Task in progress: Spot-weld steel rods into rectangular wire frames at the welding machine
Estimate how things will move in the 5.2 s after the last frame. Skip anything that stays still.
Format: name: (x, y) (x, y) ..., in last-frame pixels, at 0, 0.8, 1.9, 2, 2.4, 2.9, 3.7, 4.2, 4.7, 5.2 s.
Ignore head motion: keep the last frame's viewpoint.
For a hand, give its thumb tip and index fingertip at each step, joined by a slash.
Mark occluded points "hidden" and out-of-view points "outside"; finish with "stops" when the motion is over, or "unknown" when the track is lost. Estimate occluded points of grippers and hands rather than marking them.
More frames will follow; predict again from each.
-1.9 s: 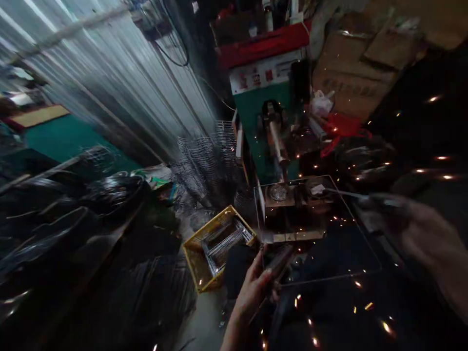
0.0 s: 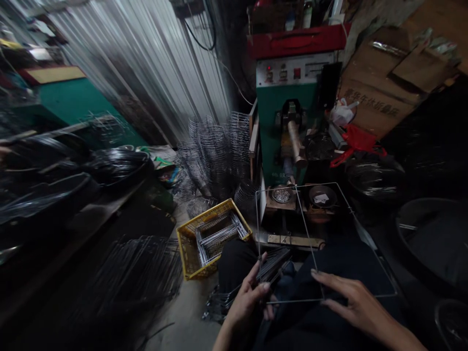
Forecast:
rectangular wire frame: (312, 243) (314, 239) (314, 237) (313, 237) (313, 238) (312, 236) (311, 234) (311, 234) (309, 216) (289, 171)
straight steel rod: (309, 241) (310, 238) (311, 237) (311, 236) (310, 237) (310, 235) (309, 234) (309, 234) (306, 216) (287, 169)
left hand: (269, 283)/(259, 258) (270, 280)/(261, 255) (269, 277)/(260, 253) (270, 276)/(259, 253) (269, 276)/(261, 252) (268, 275)/(262, 250) (268, 275)/(262, 250) (269, 275)/(264, 249) (269, 249)/(263, 228) (265, 195)/(257, 184)
right hand: (328, 300)/(312, 275) (328, 296)/(314, 274) (331, 295)/(316, 270) (330, 295)/(316, 270) (329, 293)/(315, 271) (327, 293)/(314, 271) (326, 292)/(313, 270) (324, 291)/(312, 270) (318, 260)/(309, 238) (305, 196)/(302, 181)

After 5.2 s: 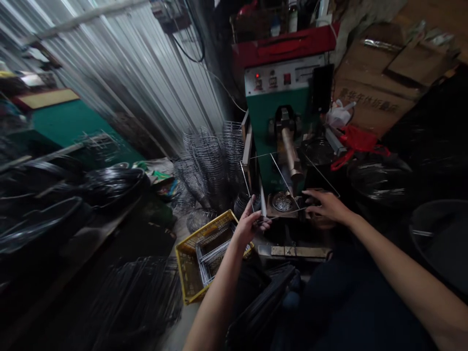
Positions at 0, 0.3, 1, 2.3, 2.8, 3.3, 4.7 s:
rectangular wire frame: (287, 183) (284, 182) (281, 179) (315, 286) (319, 252) (322, 226) (299, 224)
straight steel rod: (284, 181) (281, 176) (280, 175) (317, 292) hidden hidden (300, 221)
left hand: (261, 213)/(253, 199) (261, 207)/(251, 195) (258, 204)/(251, 194) (243, 247)/(250, 245) unknown
right hand: (306, 210)/(302, 193) (304, 199)/(300, 185) (301, 194)/(299, 180) (428, 344)/(417, 350) (442, 276)/(434, 264) outside (454, 272)/(452, 275)

